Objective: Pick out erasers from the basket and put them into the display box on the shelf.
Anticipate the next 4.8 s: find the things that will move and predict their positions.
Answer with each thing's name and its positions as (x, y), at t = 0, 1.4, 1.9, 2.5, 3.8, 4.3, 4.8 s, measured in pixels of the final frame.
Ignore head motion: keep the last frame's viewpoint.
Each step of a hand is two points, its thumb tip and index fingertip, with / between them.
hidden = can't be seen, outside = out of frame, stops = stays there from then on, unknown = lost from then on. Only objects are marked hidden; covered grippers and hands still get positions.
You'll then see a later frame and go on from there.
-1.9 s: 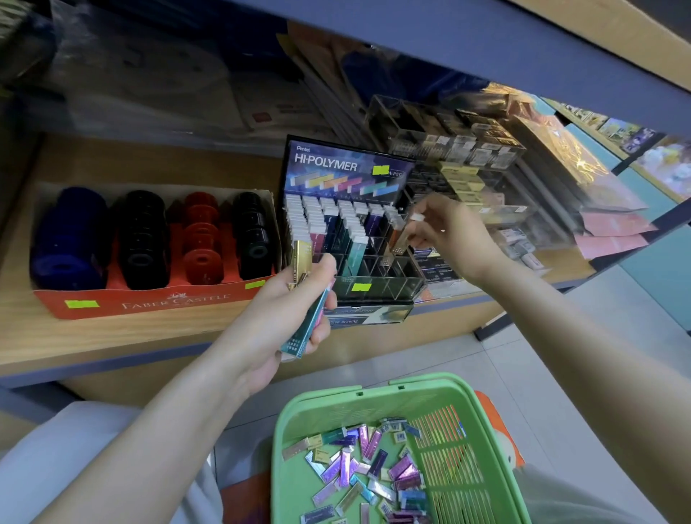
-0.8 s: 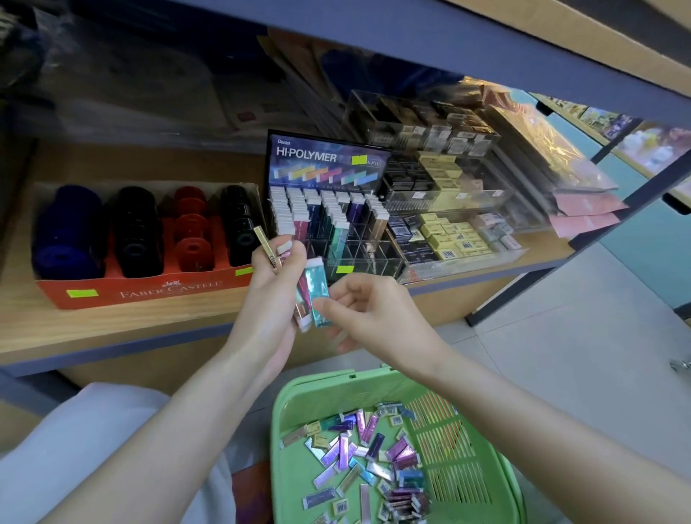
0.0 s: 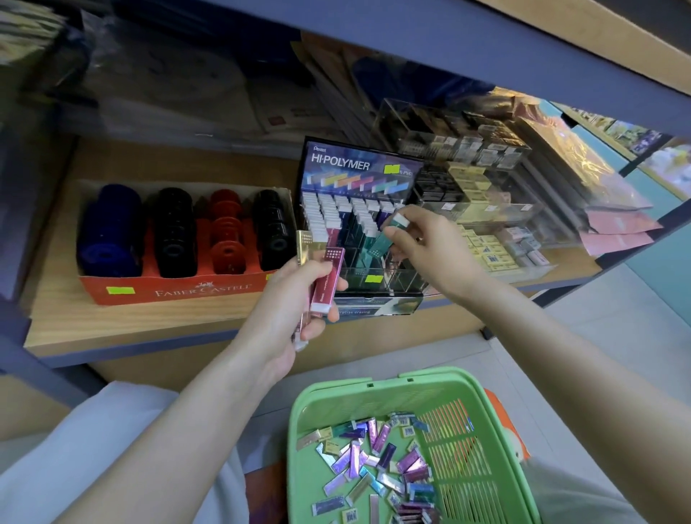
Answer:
teal slim eraser: (387, 237) (368, 250) stops
pink slim eraser: (326, 281) (345, 295) (354, 220) (337, 233) (332, 244) hidden hidden
pink slim eraser: hidden (318, 265) (292, 268) (289, 259) (372, 217) (338, 229) (337, 243)
gold slim eraser: (303, 251) (303, 248) (272, 236) (255, 236) (278, 245) (278, 237) (284, 242)
left hand: (328, 264)/(337, 263) (344, 262)/(334, 273) (293, 246)/(304, 265) (287, 256)/(297, 255) (292, 249)/(300, 259) (291, 245)/(304, 250) (285, 244)/(309, 239)
right hand: (387, 225)/(387, 231) (341, 308)/(340, 299) (359, 215)/(364, 214) (338, 222)/(332, 219) (390, 202)/(390, 200) (343, 214)/(341, 215) (341, 227)/(338, 223)

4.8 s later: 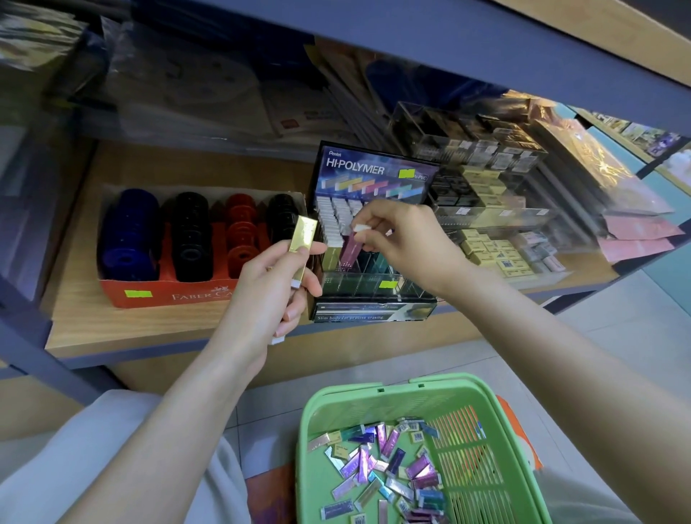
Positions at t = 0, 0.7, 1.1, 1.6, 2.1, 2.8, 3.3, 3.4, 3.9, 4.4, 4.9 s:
gold slim eraser: (301, 247) (320, 265) (369, 274) (340, 247) (333, 259) stops
bronze slim eraser: hidden hidden (304, 309) (292, 287) (286, 271) (320, 273) (352, 296) (384, 289) (431, 238) (424, 245) (427, 242)
gold slim eraser: hidden hidden (296, 312) (280, 306) (262, 300) (274, 277) (285, 318) (288, 310) (321, 288) (342, 277) (370, 282)
left hand: (301, 249)/(325, 244) (324, 268)/(328, 278) (331, 290)/(315, 264) (296, 263)/(313, 252) (289, 253)/(299, 262) (319, 262)/(321, 252) (326, 273)/(307, 267) (306, 288)/(305, 271) (327, 277)/(334, 275) (342, 276)/(338, 278) (376, 273)/(397, 258)
right hand: (356, 232)/(353, 228) (343, 248)/(332, 238) (355, 290)/(367, 276) (345, 238)/(347, 237) (335, 259)/(333, 242) (343, 237)/(333, 244) (351, 313)/(354, 310) (374, 299)/(379, 289) (442, 223)/(446, 229) (436, 233)/(435, 222) (389, 288)/(386, 283)

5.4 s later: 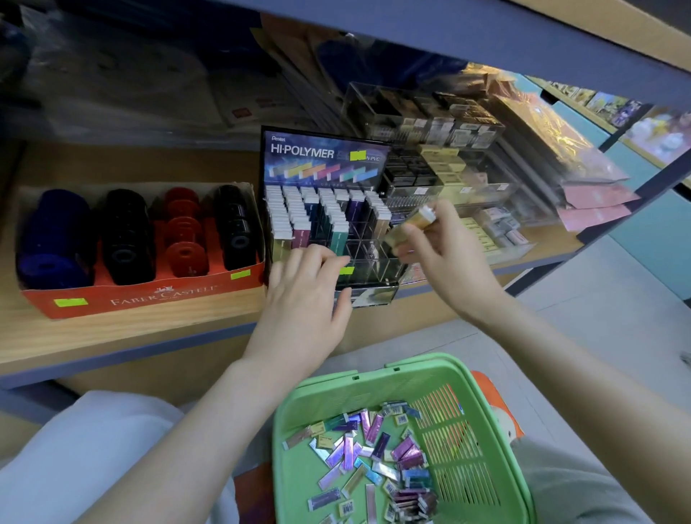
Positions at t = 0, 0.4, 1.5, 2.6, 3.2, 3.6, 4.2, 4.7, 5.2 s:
gold slim eraser: (410, 226) (391, 223) (375, 226) hidden hidden hidden hidden hidden hidden
bunch of metallic slim erasers: hidden hidden hidden (384, 460) (367, 438) (356, 462) (354, 469) (347, 460) (362, 459)
left hand: (346, 284)/(342, 263) (339, 284)/(335, 266) (334, 388)/(330, 369) (322, 381)/(323, 373) (369, 412)/(381, 426) (359, 439)/(369, 453) (354, 443)/(366, 456) (352, 441)/(361, 458) (357, 430)/(372, 436)
right hand: (405, 225)/(413, 224) (395, 219)/(400, 206) (418, 418)/(415, 399) (377, 468)/(382, 451) (374, 429)/(370, 420) (403, 521)/(398, 485) (403, 503)/(398, 488) (394, 478)/(398, 478) (368, 435)/(371, 441)

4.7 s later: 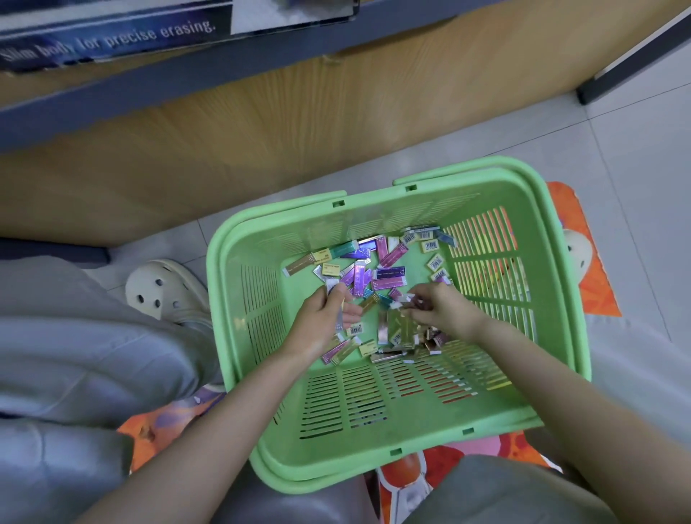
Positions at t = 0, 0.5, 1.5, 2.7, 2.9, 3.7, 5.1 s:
bunch of metallic slim erasers: (336, 303) (346, 308) (326, 310) (324, 308) (310, 294) outside outside
pink slim eraser: hidden hidden (402, 301) (363, 279) (350, 275) hidden outside
left hand: (343, 282)/(356, 299) (341, 276)/(365, 281) (344, 294)/(346, 289) (342, 277)/(354, 285) (342, 275)/(350, 281) unknown
right hand: (404, 315)/(408, 314) (356, 282)/(363, 287) (396, 323)/(403, 295) (345, 302)/(351, 294) (333, 305)/(335, 289) unknown

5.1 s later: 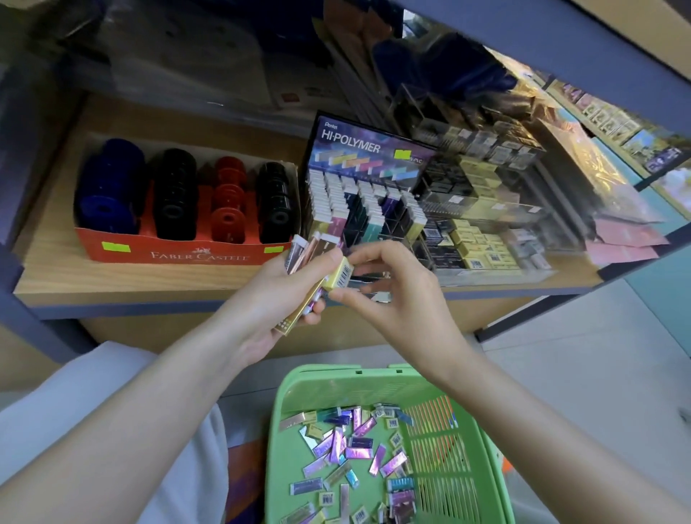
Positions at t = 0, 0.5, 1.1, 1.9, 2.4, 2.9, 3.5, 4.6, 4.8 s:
bunch of metallic slim erasers: (302, 270) (386, 276) (406, 282) (409, 288) (410, 290) (409, 290) (408, 290) (404, 301) (392, 291)
small yellow eraser: (340, 274) (495, 243) (495, 248) (491, 253) (492, 252) (496, 253) (498, 247) (519, 260) (519, 260)
pink slim eraser: (325, 251) (406, 265) (426, 273) (429, 281) (429, 283) (427, 283) (428, 284) (421, 312) (415, 301)
left hand: (343, 248)/(342, 261) (423, 261)/(419, 267) (443, 270)/(438, 278) (446, 279)/(441, 282) (446, 284)/(440, 287) (444, 282)/(438, 286) (443, 283)/(439, 286) (445, 286)/(440, 310) (432, 279)/(430, 298)
right hand: (331, 289)/(347, 262) (486, 241)/(492, 238) (495, 263)/(492, 241) (482, 260)/(490, 245) (489, 261)/(491, 250) (497, 258)/(495, 255) (492, 260)/(487, 245) (440, 294)/(432, 299) (439, 281)/(430, 277)

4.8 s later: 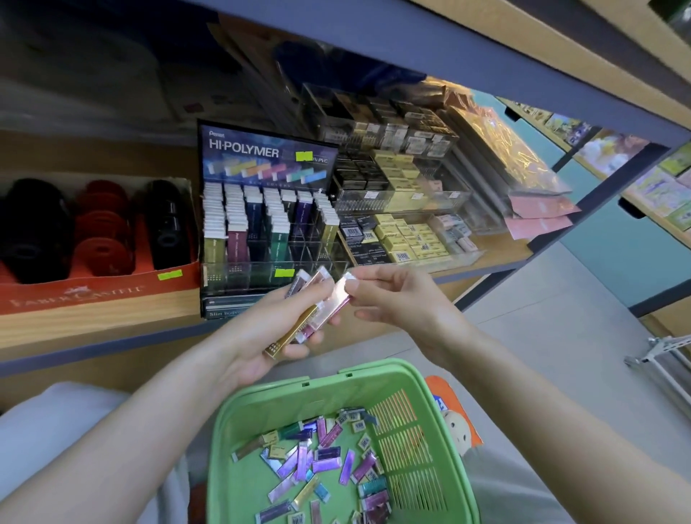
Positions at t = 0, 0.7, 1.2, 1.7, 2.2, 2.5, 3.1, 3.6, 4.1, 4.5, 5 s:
bunch of metallic slim erasers: (301, 300) (165, 262) (132, 252) (133, 249) (133, 248) (139, 255) (138, 256) (144, 252) (141, 254) (131, 251) (135, 244)
pink slim eraser: (327, 307) (246, 244) (211, 250) (261, 203) (242, 235) (238, 241) (213, 252) (213, 252) (213, 252) hidden hidden
gold slim eraser: hidden (216, 252) (182, 239) (185, 236) (182, 238) (182, 243) (190, 249) (283, 187) (206, 236) (210, 250) (191, 263)
left hand: (338, 281)/(345, 301) (207, 240)/(218, 251) (166, 224)/(178, 232) (167, 222)/(178, 230) (166, 222)/(174, 230) (158, 225)/(178, 239) (172, 234)/(167, 238) (163, 226)/(173, 230) (145, 232)/(163, 228) (149, 231)/(157, 231) (152, 214)/(161, 206)
right hand: (346, 283)/(340, 279) (261, 240)/(254, 238) (225, 260)/(211, 249) (256, 232)/(248, 223) (242, 231)/(243, 214) (240, 234)/(238, 225) (214, 203)/(217, 226) (301, 172)/(299, 170) (211, 221)/(210, 218) (214, 238)/(212, 231) (187, 233)/(193, 229)

